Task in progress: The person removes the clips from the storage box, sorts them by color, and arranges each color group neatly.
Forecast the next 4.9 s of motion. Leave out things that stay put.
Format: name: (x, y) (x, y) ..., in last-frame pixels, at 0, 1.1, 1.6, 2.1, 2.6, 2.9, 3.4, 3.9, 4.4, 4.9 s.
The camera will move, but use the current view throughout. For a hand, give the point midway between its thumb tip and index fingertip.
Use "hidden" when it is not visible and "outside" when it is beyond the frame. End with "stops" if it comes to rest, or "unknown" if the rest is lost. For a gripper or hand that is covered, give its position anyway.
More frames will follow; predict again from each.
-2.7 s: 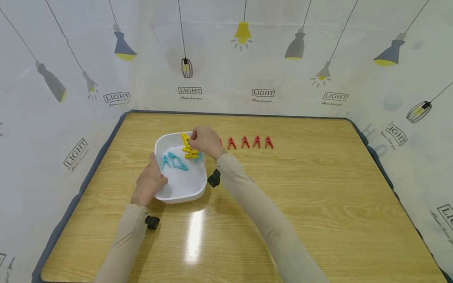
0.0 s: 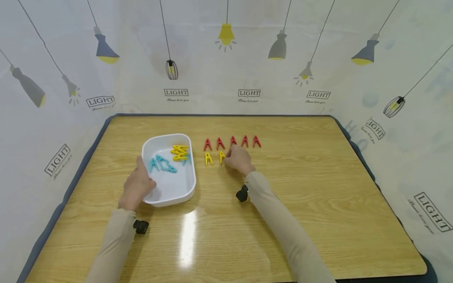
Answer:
yellow plastic clip: (178, 153) (178, 153) (178, 153) (178, 153) (178, 153) (178, 153) (178, 153) (174, 151) (171, 153) (167, 154)
right hand: (227, 159) (232, 145) (217, 141) (210, 140) (199, 140) (190, 141) (182, 145) (180, 150) (179, 149) (175, 149)

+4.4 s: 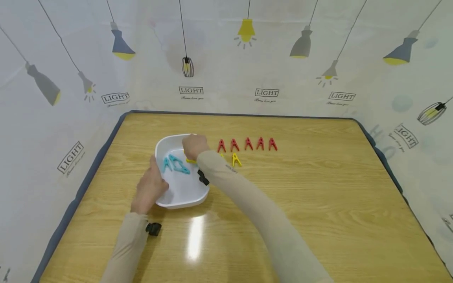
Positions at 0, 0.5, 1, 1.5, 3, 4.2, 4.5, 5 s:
yellow plastic clip: (184, 153) (181, 154) (179, 150) (181, 148) (232, 145) (250, 158) stops
right hand: (192, 150) (189, 150) (187, 148) (189, 146) (238, 146) (254, 158) stops

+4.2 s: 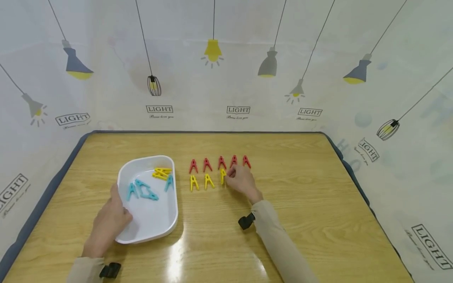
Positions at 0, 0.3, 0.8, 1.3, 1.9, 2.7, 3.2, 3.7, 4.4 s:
right hand: (227, 175) (227, 176) (226, 175) (222, 163) (196, 156) (162, 162) (160, 168) stops

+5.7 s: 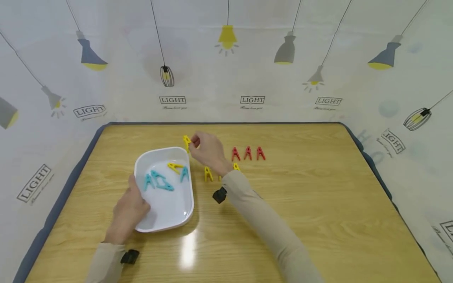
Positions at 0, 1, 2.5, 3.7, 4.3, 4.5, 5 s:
yellow plastic clip: (187, 142) (216, 148) (244, 162) (247, 170) stops
right hand: (193, 144) (220, 151) (247, 163) (253, 167) (236, 142) (228, 138) (200, 143)

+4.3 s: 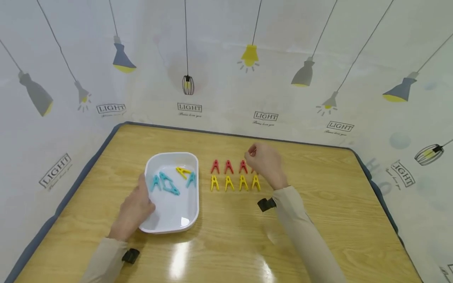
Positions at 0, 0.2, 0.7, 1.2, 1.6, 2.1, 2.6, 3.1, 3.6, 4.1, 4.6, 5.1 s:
yellow plastic clip: (183, 171) (183, 171) (183, 171) (183, 171) (183, 171) (185, 177) (180, 172) (176, 167) (167, 160) (173, 154) (187, 152) (200, 153)
right hand: (248, 154) (240, 150) (213, 151) (196, 156) (186, 160) (184, 167) (183, 168) (181, 168) (173, 158) (179, 154) (192, 153) (205, 154)

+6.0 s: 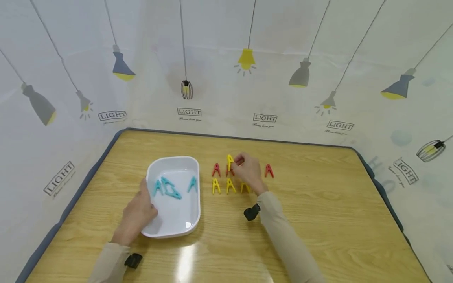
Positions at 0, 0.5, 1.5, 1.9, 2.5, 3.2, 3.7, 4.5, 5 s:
yellow plastic clip: (230, 162) (242, 165) (267, 180) (270, 183) stops
right hand: (233, 162) (245, 166) (269, 179) (272, 183) (276, 180) (266, 162) (251, 159) (228, 156) (209, 158)

